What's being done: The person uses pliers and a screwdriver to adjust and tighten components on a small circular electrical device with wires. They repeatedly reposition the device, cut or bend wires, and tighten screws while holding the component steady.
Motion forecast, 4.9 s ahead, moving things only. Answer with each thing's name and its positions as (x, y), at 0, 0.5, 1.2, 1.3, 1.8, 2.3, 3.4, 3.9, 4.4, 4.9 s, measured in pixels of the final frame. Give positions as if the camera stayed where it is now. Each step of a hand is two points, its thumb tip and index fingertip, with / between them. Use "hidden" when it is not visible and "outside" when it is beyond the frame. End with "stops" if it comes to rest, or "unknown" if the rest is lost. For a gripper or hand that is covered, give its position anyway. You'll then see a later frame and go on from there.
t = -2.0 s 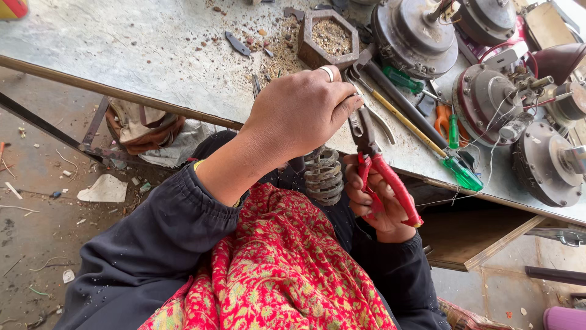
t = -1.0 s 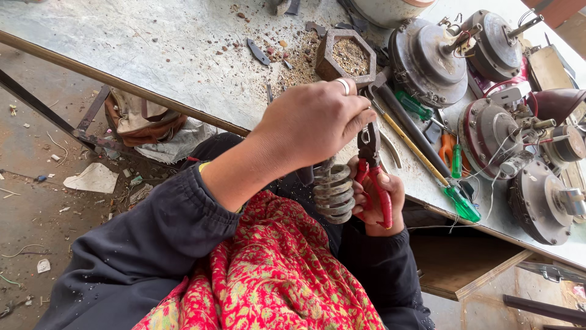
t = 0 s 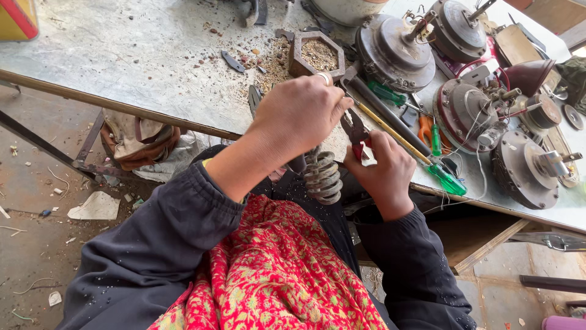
coiled heating element with round maroon flange: (316, 156) (321, 156) (335, 159) (336, 159) (339, 161) (341, 162) (354, 160) (352, 158) (354, 141) (353, 141)
red-handled pliers: (360, 143) (365, 153) (401, 137) stops
left hand: (349, 102)/(326, 109) (351, 103)/(338, 96) (359, 107)/(350, 102) (359, 108)/(350, 105) (358, 110)/(353, 109) (359, 113)/(356, 106) (363, 119)/(364, 107) (362, 121)/(361, 107) (360, 121)/(369, 110) (360, 127)/(366, 112)
right hand: (350, 146)/(367, 141) (357, 165)/(370, 149) (347, 122)/(355, 121) (344, 123)/(351, 119) (343, 124)/(358, 119) (345, 128)/(362, 117) (352, 129)/(361, 115) (348, 128)/(364, 117) (335, 149)/(362, 129) (336, 151)/(363, 136)

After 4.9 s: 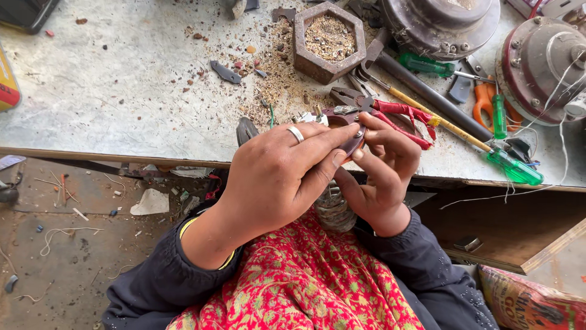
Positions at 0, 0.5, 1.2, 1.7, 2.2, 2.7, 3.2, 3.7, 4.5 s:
coiled heating element with round maroon flange: (333, 174) (333, 174) (339, 177) (339, 177) (332, 184) (317, 193) (306, 201) (305, 200) (304, 205)
red-handled pliers: (381, 110) (381, 110) (384, 114) (427, 150) (393, 214) (382, 200) (379, 186) stops
left hand: (342, 154)/(351, 127) (356, 177)/(357, 139) (353, 187)/(359, 153) (353, 167)/(346, 141) (350, 161)/(335, 148) (349, 158)/(324, 148) (348, 155)/(312, 151) (353, 149)/(311, 146) (348, 152)/(311, 144)
right hand: (331, 165)/(358, 151) (373, 163)/(386, 147) (410, 118)/(403, 98) (428, 157)/(421, 138) (396, 237)/(353, 216) (441, 197)/(343, 198) (413, 204)/(360, 201) (394, 210)/(364, 196) (360, 200)/(369, 181)

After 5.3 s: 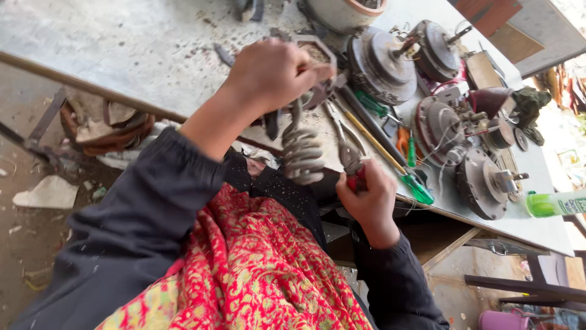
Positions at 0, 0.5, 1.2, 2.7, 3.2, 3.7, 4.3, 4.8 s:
coiled heating element with round maroon flange: (298, 119) (302, 140) (305, 146) (302, 145) (299, 144) (312, 135) (333, 117) (334, 113)
red-handled pliers: (353, 169) (356, 175) (352, 166) (347, 154) (356, 154) (348, 143) (347, 132) (343, 135)
left hand: (330, 75)/(307, 89) (348, 105)/(318, 97) (351, 109)/(324, 106) (347, 107)/(314, 107) (343, 108)/(312, 108) (347, 109)/(320, 108) (348, 129)/(335, 111) (347, 137)/(337, 113)
right hand: (344, 173)/(358, 169) (355, 186)/(341, 167) (357, 162)/(329, 161) (330, 158)/(342, 157) (341, 155)/(357, 157) (341, 146)/(352, 128) (352, 135)/(363, 121) (359, 136)/(365, 129)

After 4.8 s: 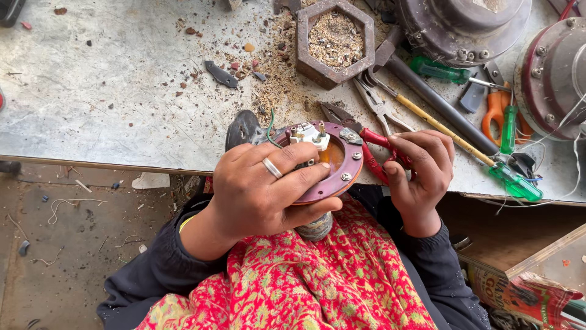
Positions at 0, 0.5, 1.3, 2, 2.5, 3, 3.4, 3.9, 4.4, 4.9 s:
coiled heating element with round maroon flange: (316, 167) (320, 195) (312, 179) (320, 180) (319, 184) (295, 175) (329, 195) (320, 188) stops
red-handled pliers: (368, 139) (365, 152) stops
long yellow screwdriver shaft: (438, 125) (420, 124) (449, 221) (456, 202) (405, 122) (381, 72) (438, 141) (491, 204) (419, 172) (485, 136)
translucent green screwdriver handle: (516, 182) (517, 197) hidden hidden (519, 228) (311, 205) (308, 186) (321, 191) (321, 194) (326, 187)
left hand: (340, 202)/(322, 166) (347, 228)/(352, 209) (342, 211)/(338, 203) (342, 216)/(340, 208) (334, 218)/(334, 211) (346, 278)/(337, 198) (335, 235)/(338, 214) (343, 234)/(329, 212) (346, 231)/(345, 207) (349, 223)/(341, 201)
right hand: (381, 160)/(394, 139) (432, 151)/(435, 143) (515, 271)/(497, 237) (535, 256)/(519, 221) (456, 177)/(459, 159) (391, 175)/(365, 146) outside (557, 204)/(539, 168) (568, 226)/(511, 163) (476, 281)/(509, 212)

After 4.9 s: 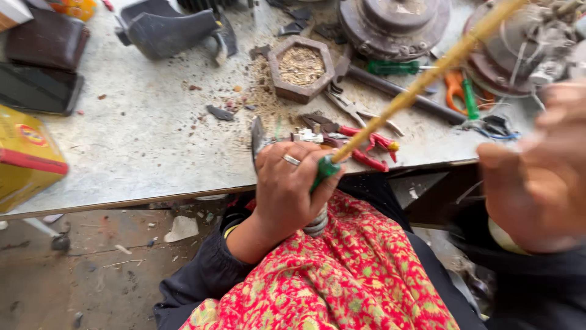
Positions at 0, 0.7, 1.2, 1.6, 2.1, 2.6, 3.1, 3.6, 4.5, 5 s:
long yellow screwdriver shaft: (426, 81) (438, 172) (434, 185) (444, 178) (460, 162) (459, 179) (448, 179) (447, 177) (406, 187) (376, 211)
left hand: (340, 170)/(328, 154) (330, 163)/(328, 145) (333, 161)/(327, 144) (328, 159)/(325, 149) (336, 167)/(330, 157) (325, 176)/(306, 162) (309, 157)/(304, 158) (311, 157)/(306, 159) (280, 144)/(285, 153) (293, 138)/(300, 150)
right hand: (416, 149)/(419, 98) (508, 200)/(490, 179) (505, 194)/(512, 227) (493, 178)/(500, 200) (492, 157)/(503, 167) (479, 146)/(487, 148) (477, 152)/(481, 149) (471, 153)/(470, 145) (490, 207)/(464, 182) (457, 232)/(430, 211)

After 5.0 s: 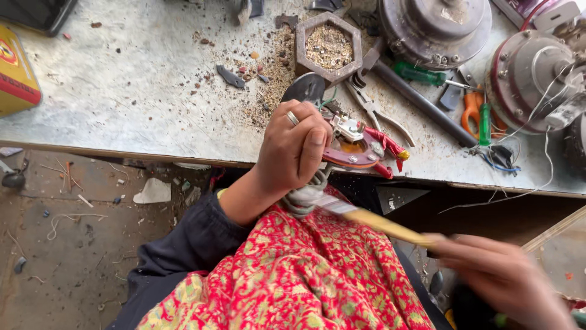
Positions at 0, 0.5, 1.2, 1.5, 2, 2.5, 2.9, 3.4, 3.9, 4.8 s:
coiled heating element with round maroon flange: (335, 148) (342, 151) (335, 146) (354, 160) (324, 126) (332, 132) (334, 132) (355, 143) (349, 157) (368, 174)
red-handled pliers: (381, 145) (381, 145) (381, 145) (381, 145) (381, 145) (381, 145) (381, 145) (381, 145) (381, 145) (404, 142)
long yellow screwdriver shaft: (375, 222) (434, 206) (422, 199) (356, 233) (429, 208) (390, 183) (406, 168) (420, 155) (429, 131) (436, 112)
left hand: (324, 126)/(326, 141) (335, 127)/(330, 133) (300, 106)/(307, 125) (345, 131)/(341, 147) (320, 112)/(306, 109) (356, 132)/(330, 84) (357, 118)/(342, 89) (361, 147)/(354, 102) (343, 165)/(350, 133) (390, 196)/(389, 157)
right hand: (452, 268)/(432, 240) (532, 264)/(510, 236) (503, 221)/(499, 223) (464, 271)/(425, 238) (467, 264)/(462, 229) (419, 238)/(418, 211) (431, 233)/(432, 208) (462, 219)/(467, 195) (488, 203)/(487, 188) (409, 158)/(414, 144)

